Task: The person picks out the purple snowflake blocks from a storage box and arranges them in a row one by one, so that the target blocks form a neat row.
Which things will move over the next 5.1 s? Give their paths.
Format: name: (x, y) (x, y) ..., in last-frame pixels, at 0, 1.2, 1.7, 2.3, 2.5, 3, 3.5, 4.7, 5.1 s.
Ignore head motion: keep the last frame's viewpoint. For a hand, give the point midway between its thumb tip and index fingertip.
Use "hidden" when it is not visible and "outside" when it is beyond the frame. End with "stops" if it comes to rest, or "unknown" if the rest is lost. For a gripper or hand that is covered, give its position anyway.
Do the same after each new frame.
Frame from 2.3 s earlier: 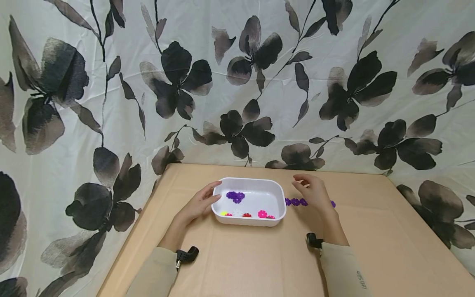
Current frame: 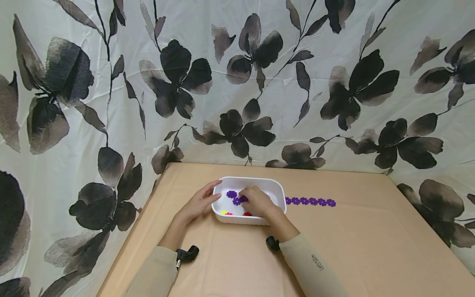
purple snowflake block: (243, 199) (246, 200) (245, 190) (284, 173) (296, 172) (323, 181) (338, 194) (339, 204) (339, 209)
right hand: (239, 201) (243, 205) (240, 192) (281, 173) (295, 171) (322, 179) (336, 192) (340, 203) (335, 193)

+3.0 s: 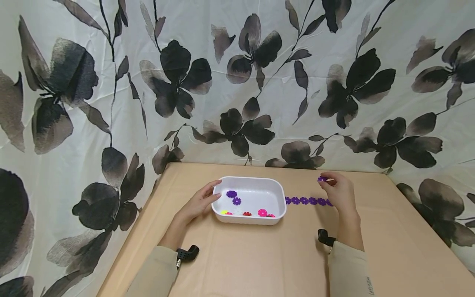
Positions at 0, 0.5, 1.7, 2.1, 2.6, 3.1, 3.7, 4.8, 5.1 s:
purple snowflake block: (322, 180) (336, 194) (338, 203) (338, 208) stops
right hand: (321, 178) (336, 192) (340, 203) (334, 192) (287, 177) (246, 191) (230, 201) (236, 209) (236, 209)

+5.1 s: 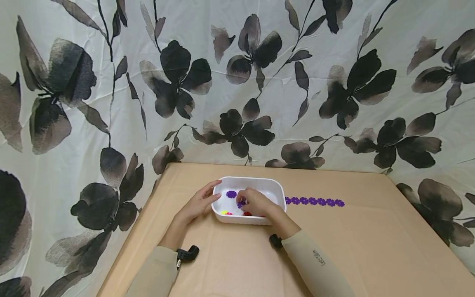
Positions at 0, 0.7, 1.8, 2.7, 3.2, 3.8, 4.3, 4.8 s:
purple snowflake block: (241, 204) (244, 195) (305, 177) (346, 198) (348, 203) stops
right hand: (238, 207) (238, 198) (304, 175) (348, 196) (352, 201) (351, 200) (334, 178) (281, 176)

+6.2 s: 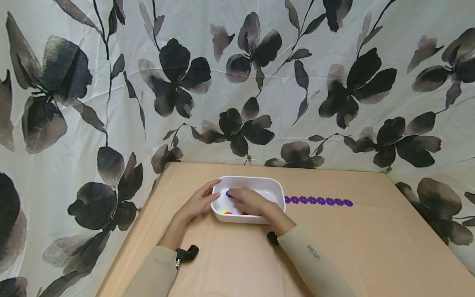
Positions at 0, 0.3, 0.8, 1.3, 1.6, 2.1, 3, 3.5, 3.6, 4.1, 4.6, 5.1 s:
purple snowflake block: (230, 194) (235, 197) (236, 201) (239, 201) (240, 194) (256, 182) (322, 168) (344, 181) (348, 186) (356, 195) stops
right hand: (229, 199) (231, 201) (233, 204) (235, 203) (234, 198) (253, 182) (324, 166) (347, 180) (351, 184) (359, 194) (362, 195) (329, 167)

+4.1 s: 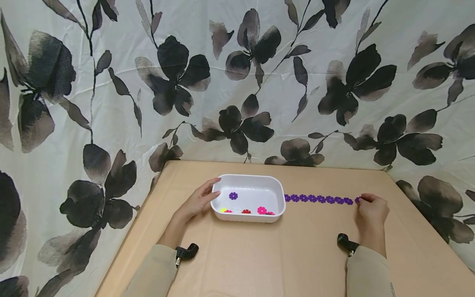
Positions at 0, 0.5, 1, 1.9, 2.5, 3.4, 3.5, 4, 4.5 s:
right hand: (362, 199) (365, 200) (330, 169) (252, 181) (234, 189) (231, 202) (231, 203) (234, 204) (236, 203)

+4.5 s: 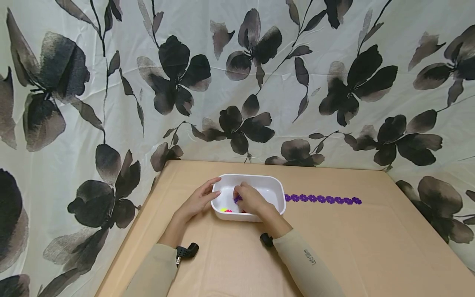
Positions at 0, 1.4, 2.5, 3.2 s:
purple snowflake block: (237, 200) (296, 170) (366, 196) (365, 200)
right hand: (236, 202) (296, 169) (367, 196) (371, 203)

